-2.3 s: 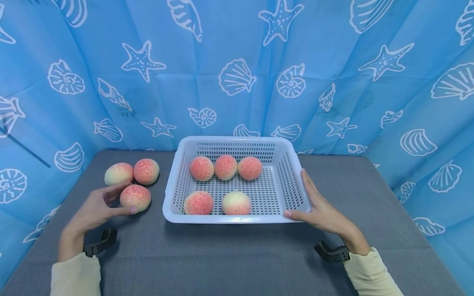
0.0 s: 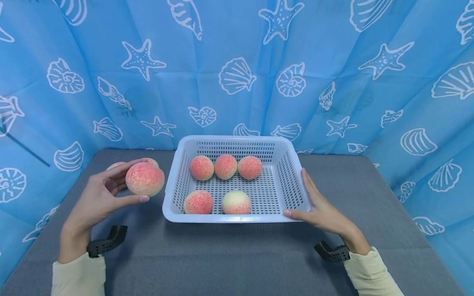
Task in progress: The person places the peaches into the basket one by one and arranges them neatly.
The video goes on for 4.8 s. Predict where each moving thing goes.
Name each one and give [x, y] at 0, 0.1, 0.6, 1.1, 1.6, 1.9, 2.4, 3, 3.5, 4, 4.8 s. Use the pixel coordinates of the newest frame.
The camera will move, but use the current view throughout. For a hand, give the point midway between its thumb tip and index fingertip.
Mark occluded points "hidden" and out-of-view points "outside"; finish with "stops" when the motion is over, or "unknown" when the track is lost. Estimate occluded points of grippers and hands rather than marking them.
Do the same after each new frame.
pink and yellow peach: [144, 179] [147, 177] [168, 172] [210, 180] [255, 187] [270, 191] [262, 198] [261, 201] stops
left hand: [150, 179] [153, 178] [175, 171] [215, 179] [263, 186] [281, 191] [270, 198] [268, 206] [270, 204] [266, 203] [261, 205]

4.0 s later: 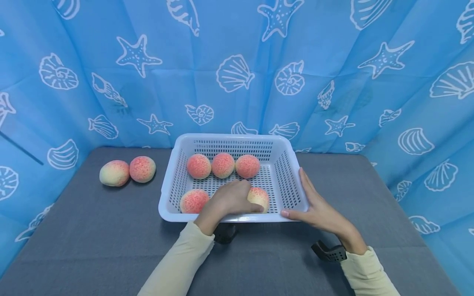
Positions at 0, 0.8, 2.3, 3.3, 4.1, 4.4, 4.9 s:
left hand: [264, 203] [258, 204] [247, 192] [193, 163] [143, 157] [146, 162] [147, 165]

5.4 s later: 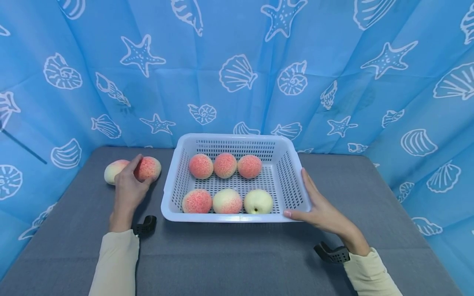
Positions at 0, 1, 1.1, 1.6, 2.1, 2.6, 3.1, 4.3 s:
pink and yellow peach: [148, 169] [151, 170] [151, 170] [149, 162] [146, 148] [188, 152] [210, 165] [210, 175]
left hand: [151, 165] [154, 167] [154, 167] [150, 159] [149, 145] [188, 149] [212, 160] [215, 170]

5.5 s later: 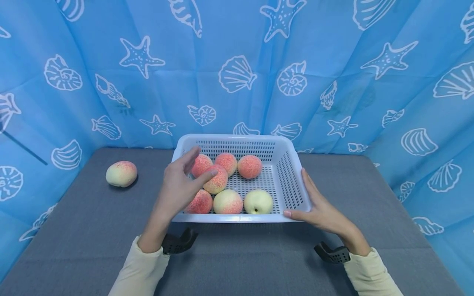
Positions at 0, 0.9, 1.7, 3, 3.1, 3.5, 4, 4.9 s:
left hand: [212, 158] [195, 150] [115, 141] [117, 170] [118, 171] [119, 173] [122, 172] [122, 165]

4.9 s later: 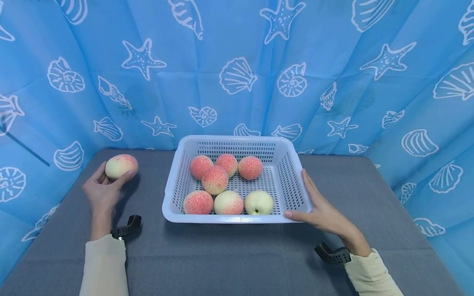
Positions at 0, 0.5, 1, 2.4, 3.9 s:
pale yellow peach with pink blush: [121, 168] [123, 154] [136, 148] [237, 173] [243, 180]
left hand: [123, 166] [126, 153] [138, 146] [245, 171] [251, 176]

